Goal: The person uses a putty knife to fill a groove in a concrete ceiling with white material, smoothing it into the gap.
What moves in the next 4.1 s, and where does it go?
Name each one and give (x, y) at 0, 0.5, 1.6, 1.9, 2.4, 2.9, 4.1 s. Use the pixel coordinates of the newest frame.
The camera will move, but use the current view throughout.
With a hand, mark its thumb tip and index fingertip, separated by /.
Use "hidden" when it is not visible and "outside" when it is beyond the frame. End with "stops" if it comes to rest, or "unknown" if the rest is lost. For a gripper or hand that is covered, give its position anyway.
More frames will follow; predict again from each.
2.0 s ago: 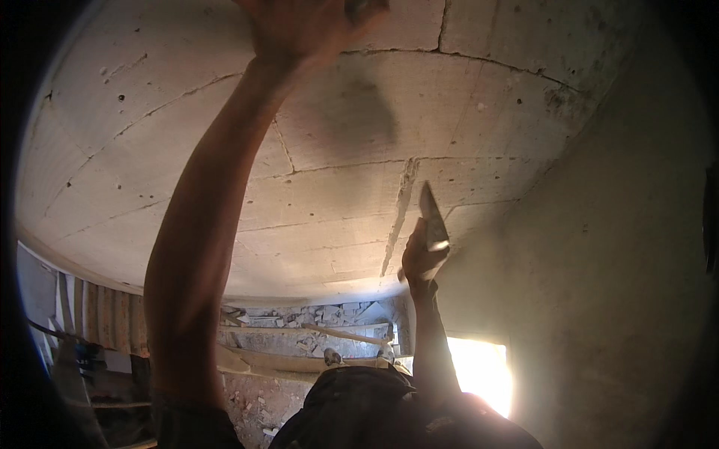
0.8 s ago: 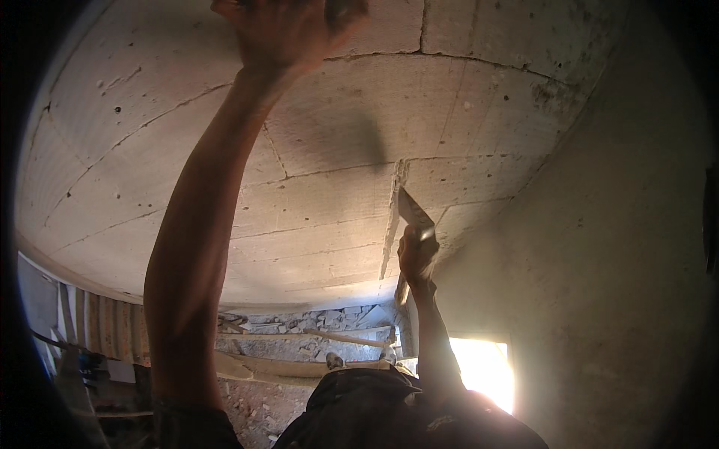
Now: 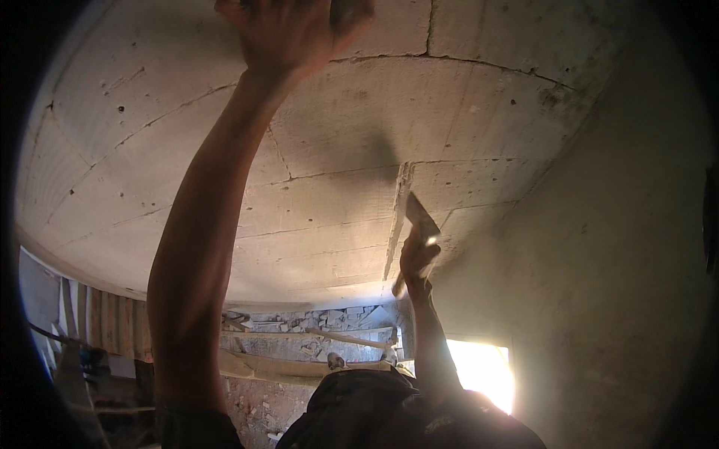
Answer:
hatchet with metal blade and wooden handle: (420, 228) (444, 228) (425, 211) (426, 209) (428, 211) (433, 222) (427, 230)
right hand: (411, 229)/(414, 221) (417, 223)/(422, 221) (412, 212)/(419, 210) (414, 207)/(422, 210) (418, 210)/(426, 193) (413, 213)/(422, 197) (411, 230)/(418, 227)

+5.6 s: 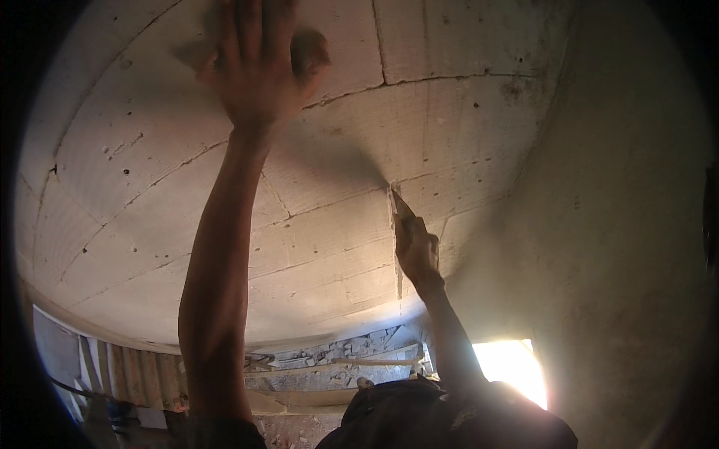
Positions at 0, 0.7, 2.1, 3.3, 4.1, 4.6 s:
hatchet with metal blade and wooden handle: (406, 221) (422, 227) (411, 223) (411, 227) (420, 228) (416, 233)
left hand: (313, 37)/outside (317, 36)/outside (308, 38)/outside (317, 39)/outside (298, 31)/outside (310, 34)/outside
right hand: (399, 224)/(402, 220) (402, 221)/(410, 218) (399, 213)/(402, 192) (401, 223)/(402, 217) (406, 217)/(409, 213) (397, 226)/(399, 217)

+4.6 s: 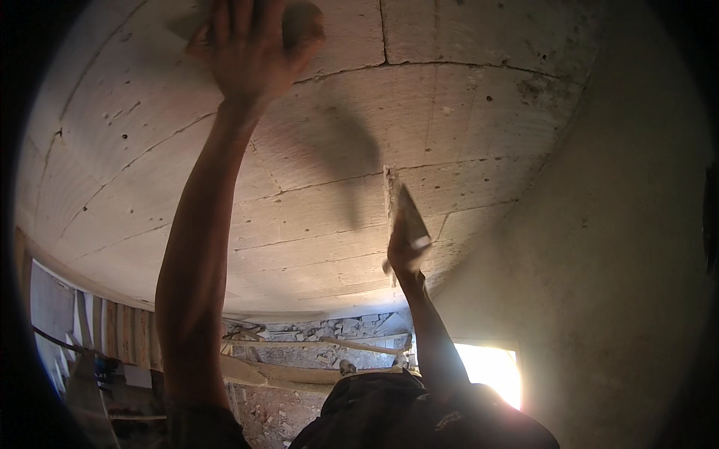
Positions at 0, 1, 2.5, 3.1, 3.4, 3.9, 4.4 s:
hatchet with metal blade and wooden handle: (411, 226) (408, 222) (404, 226) (403, 213) (397, 210) (434, 358) (445, 406)
right hand: (392, 216)/(396, 207) (387, 217)/(396, 205) (385, 219)/(397, 198) (394, 212)/(405, 191) (387, 217)/(396, 215) (433, 379)/(437, 367) (443, 403)/(445, 412)

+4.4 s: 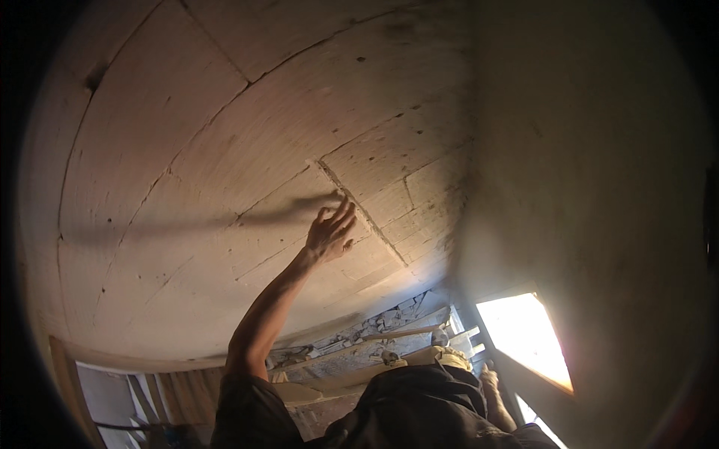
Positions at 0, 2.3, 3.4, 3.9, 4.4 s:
hatchet with metal blade and wooden handle: (488, 368) (379, 205) (385, 197) (365, 198) (368, 211)
left hand: (351, 239)/(354, 213) (146, 100)/(108, 91) (144, 107)/(108, 94) (140, 115)/(107, 93) (127, 122)/(104, 98)
right hand: (484, 365)/(489, 374) (376, 219)/(378, 211) (369, 205)/(372, 200) (359, 207)/(366, 206) (368, 217)/(370, 217)

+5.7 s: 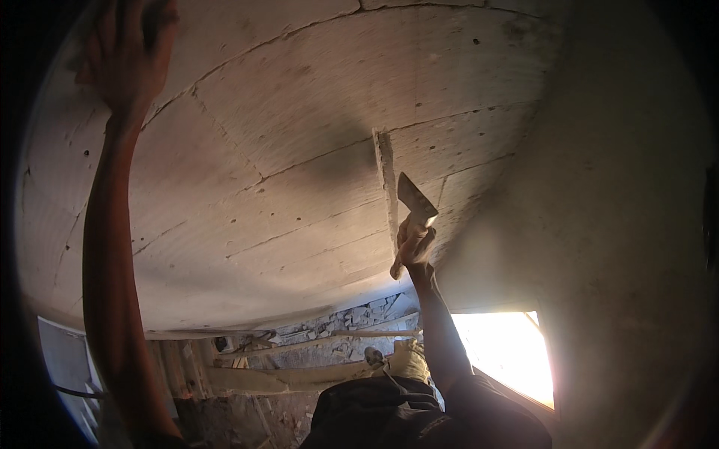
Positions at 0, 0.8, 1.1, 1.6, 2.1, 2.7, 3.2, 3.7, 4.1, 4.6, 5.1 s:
hatchet with metal blade and wooden handle: (416, 210) (402, 211) (418, 207) (403, 194) (415, 195) (415, 178) (436, 214) (464, 296) (474, 334) (432, 174) (430, 113)
right hand: (408, 220)/(404, 221) (397, 216)/(398, 221) (419, 222)/(404, 223) (407, 194)/(399, 206) (407, 204)/(410, 198) (402, 189)/(409, 185) (429, 216)/(427, 214) (466, 363)/(464, 384) (472, 336)/(470, 347) (425, 173)/(429, 182) (420, 114)/(421, 130)

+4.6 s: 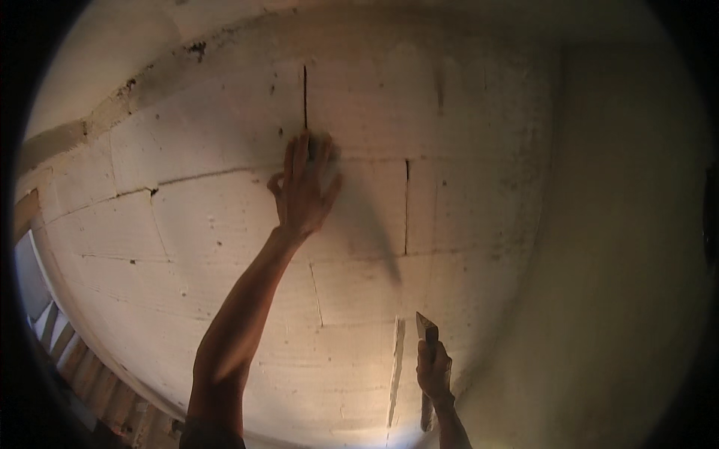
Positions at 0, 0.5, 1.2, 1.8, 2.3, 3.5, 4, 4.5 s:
hatchet with metal blade and wooden handle: (428, 346) (432, 311) (436, 343) (425, 336) (441, 342) (422, 330) (418, 291) (416, 298)
right hand: (423, 345)/(426, 351) (426, 311)/(425, 320) (421, 345)/(421, 348) (416, 342)/(419, 342) (419, 345)/(428, 335) (414, 333)/(421, 329) (412, 289)/(415, 282) (408, 294)/(413, 289)

